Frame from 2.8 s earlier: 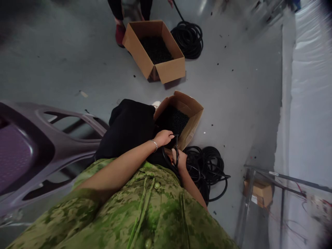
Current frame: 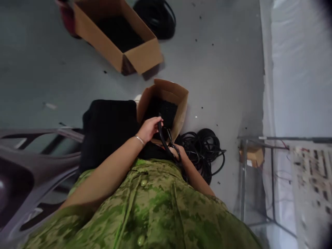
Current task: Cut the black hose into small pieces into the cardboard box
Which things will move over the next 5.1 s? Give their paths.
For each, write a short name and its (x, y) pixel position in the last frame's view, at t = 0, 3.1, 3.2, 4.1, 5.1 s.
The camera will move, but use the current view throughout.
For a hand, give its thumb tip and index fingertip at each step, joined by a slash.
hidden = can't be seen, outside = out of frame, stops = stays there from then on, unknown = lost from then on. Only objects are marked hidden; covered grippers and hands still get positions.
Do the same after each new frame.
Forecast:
black-handled scissors: hidden (179, 139) (182, 141) (218, 137) (215, 145)
long black hose: (161, 133) (137, 138) (139, 136) (166, 140) (181, 140)
left hand: (162, 117)/(162, 121) (164, 158)/(169, 159) (165, 157)/(170, 158) (168, 157)/(171, 155) (173, 150)/(177, 149)

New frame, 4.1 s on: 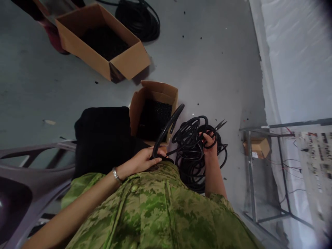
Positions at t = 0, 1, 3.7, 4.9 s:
black-handled scissors: (213, 132) (211, 140) hidden (219, 171)
long black hose: (160, 141) (175, 139) (197, 160) (158, 144)
left hand: (162, 158)/(166, 156) (167, 150)/(172, 149) (175, 171)/(182, 169) (142, 116)/(141, 118)
right hand: (204, 134)/(205, 132) (200, 143)/(199, 141) unknown

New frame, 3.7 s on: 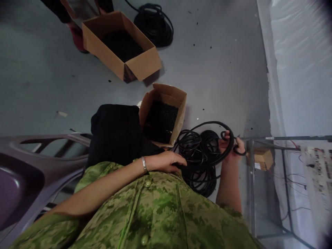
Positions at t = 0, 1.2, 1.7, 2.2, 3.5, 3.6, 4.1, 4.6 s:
black-handled scissors: hidden (221, 178) (211, 168) (200, 156) (172, 138) stops
long black hose: (202, 163) (164, 144) (157, 137) (165, 137) (157, 125) (158, 126) (161, 129) (161, 130)
left hand: (180, 172)/(187, 171) (157, 116)/(156, 117) (138, 110)/(141, 111) (173, 147)/(172, 145) (161, 126)/(158, 129) (161, 126)/(159, 129) (163, 126)/(162, 131) (164, 126)/(162, 132)

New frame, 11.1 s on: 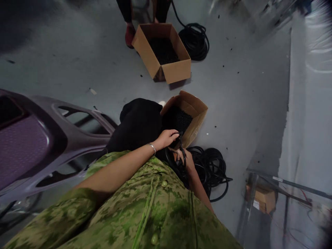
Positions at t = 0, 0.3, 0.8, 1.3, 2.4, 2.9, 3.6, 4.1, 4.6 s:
right hand: (178, 150)/(179, 157) (177, 151)/(177, 157) (178, 151)/(179, 159) (177, 151)/(177, 158) (176, 152)/(177, 159) (175, 152)/(175, 157) (178, 151)/(179, 159) (177, 147)/(177, 150) (178, 150)/(179, 158)

